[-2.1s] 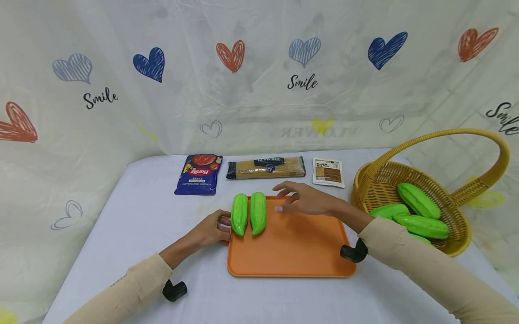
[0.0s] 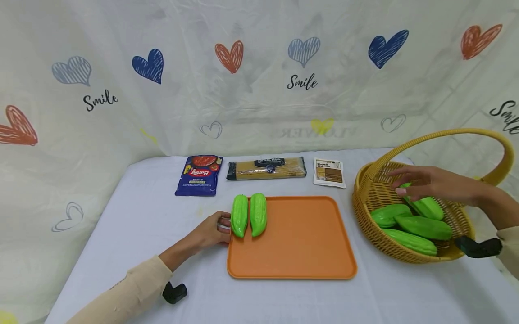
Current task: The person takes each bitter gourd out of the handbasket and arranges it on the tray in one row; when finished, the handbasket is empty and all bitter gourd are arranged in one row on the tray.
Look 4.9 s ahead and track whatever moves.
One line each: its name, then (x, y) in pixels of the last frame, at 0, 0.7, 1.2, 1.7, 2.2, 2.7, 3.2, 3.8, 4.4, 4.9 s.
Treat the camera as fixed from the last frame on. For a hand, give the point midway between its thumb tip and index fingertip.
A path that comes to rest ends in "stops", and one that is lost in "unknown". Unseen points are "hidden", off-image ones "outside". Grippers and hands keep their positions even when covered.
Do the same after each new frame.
green bitter gourd: (424, 204) (424, 204) (424, 204) (420, 203) (418, 202) (415, 198) (416, 198) (417, 198) (417, 202) (416, 212)
right hand: (400, 183) (398, 174) (398, 178) (404, 187) (405, 193) (405, 187) (405, 184) (409, 182) (406, 187) (404, 195)

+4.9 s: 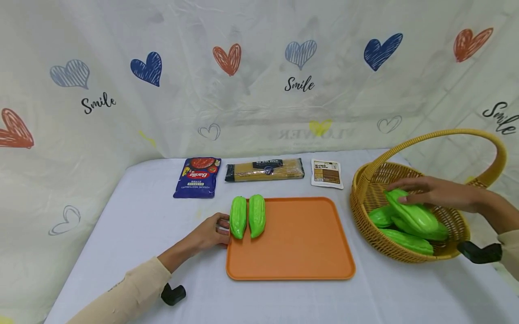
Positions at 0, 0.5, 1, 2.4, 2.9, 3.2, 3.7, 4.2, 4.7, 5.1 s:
green bitter gourd: (412, 212) (411, 222) (411, 231) (351, 227) (328, 225) (318, 225) (303, 223) (293, 225) (289, 227) (285, 222)
right hand: (401, 195) (400, 206) (401, 217) (351, 220) (332, 225) (328, 225) (313, 219) (301, 212) (293, 210) (290, 205)

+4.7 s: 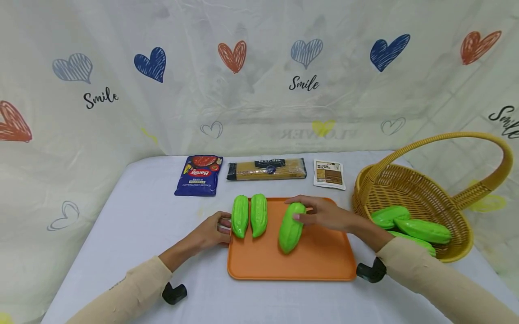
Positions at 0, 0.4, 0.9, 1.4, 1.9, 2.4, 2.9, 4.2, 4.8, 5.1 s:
green bitter gourd: (292, 227) (287, 222) (284, 220) (277, 217) (275, 216) (275, 216) (280, 216) stops
right hand: (296, 210) (293, 205) (288, 206) (281, 200) (280, 199) (280, 199) (288, 194) (333, 207) (375, 221) (390, 215)

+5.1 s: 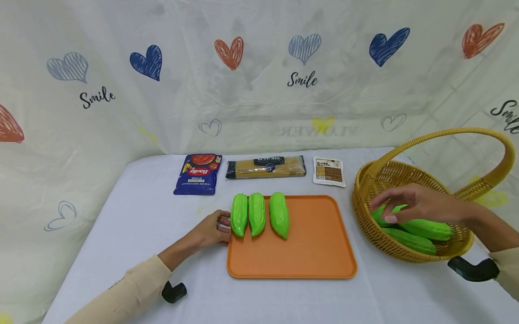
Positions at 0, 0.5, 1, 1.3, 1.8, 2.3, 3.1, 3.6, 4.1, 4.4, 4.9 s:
green bitter gourd: (388, 214) (388, 214) (388, 214) (388, 214) (388, 213) (381, 206) (377, 203) (378, 202) (383, 197) (389, 199) (401, 213)
right hand: (390, 213) (403, 197) (402, 195) (401, 198) (397, 198) (390, 192) (382, 192) (381, 192) (386, 182) (392, 182) (398, 191)

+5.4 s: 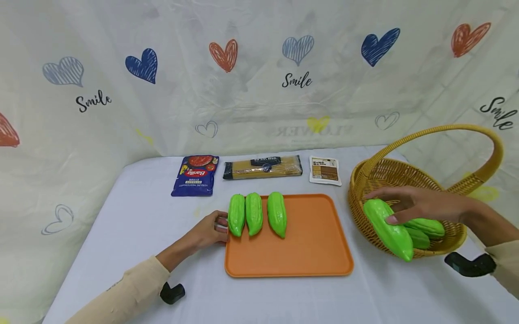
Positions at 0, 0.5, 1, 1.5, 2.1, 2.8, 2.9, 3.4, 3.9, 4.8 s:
green bitter gourd: (388, 229) (379, 234) (369, 232) (353, 229) (329, 223) (310, 218) (309, 217) (301, 217) (298, 214) (289, 211)
right hand: (385, 207) (374, 213) (365, 213) (352, 212) (328, 208) (311, 203) (310, 202) (304, 201) (301, 198) (294, 197)

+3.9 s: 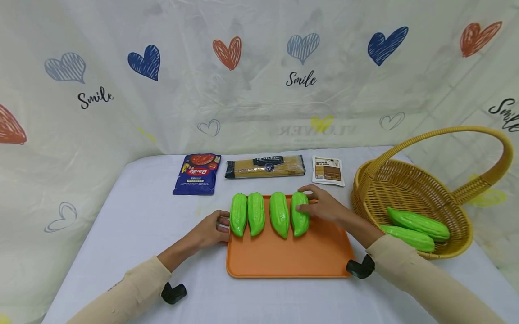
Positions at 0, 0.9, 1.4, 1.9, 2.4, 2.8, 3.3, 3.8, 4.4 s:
right hand: (304, 198) (297, 197) (301, 196) (308, 198) (335, 203) (362, 210) (396, 207) (401, 198) (402, 209)

